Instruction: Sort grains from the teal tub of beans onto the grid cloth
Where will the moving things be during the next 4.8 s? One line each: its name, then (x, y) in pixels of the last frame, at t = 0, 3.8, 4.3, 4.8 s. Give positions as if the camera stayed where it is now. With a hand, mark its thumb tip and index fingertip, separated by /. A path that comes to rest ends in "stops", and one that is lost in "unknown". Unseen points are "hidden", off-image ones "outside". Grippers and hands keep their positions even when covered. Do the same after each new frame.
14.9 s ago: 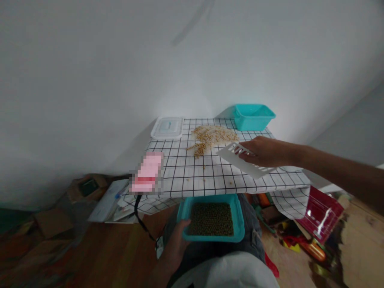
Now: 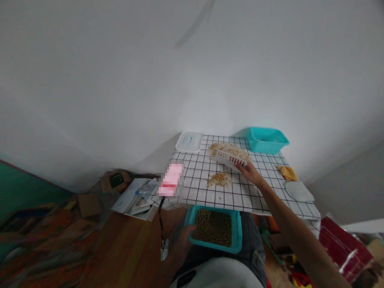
white slotted plastic tray: (230, 159) (250, 192) (247, 195) (235, 201)
right hand: (236, 165)/(232, 161) (259, 201)/(253, 199) (256, 203)/(248, 199) (246, 207)/(236, 201)

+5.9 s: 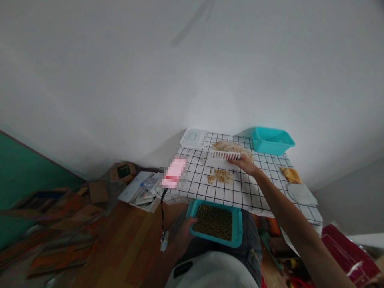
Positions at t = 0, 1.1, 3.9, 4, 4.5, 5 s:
white slotted plastic tray: (224, 158) (228, 174) (240, 193) (240, 193) (237, 189) (234, 190)
right hand: (230, 161)/(226, 158) (239, 178)/(233, 175) (248, 199)/(242, 195) (248, 199)/(242, 195) (244, 194)/(241, 195) (241, 196)/(238, 197)

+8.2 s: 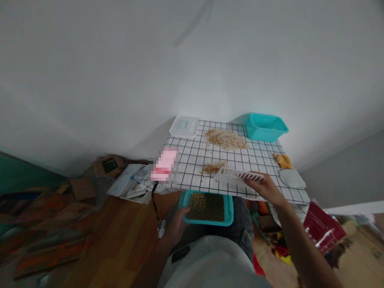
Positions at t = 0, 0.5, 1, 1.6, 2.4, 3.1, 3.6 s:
white slotted plastic tray: (239, 177) (230, 176) (227, 174) (223, 176) (230, 168) (234, 169) (240, 174)
small pile of yellow grains: (213, 168) (208, 168) (205, 169) (210, 166) (206, 167) (211, 171) (213, 171)
right hand: (246, 181)/(243, 180) (238, 182)/(236, 184) (234, 178)/(235, 181) (231, 181)/(228, 180) (238, 170)/(234, 166) (241, 172)/(237, 168) (247, 180)/(243, 177)

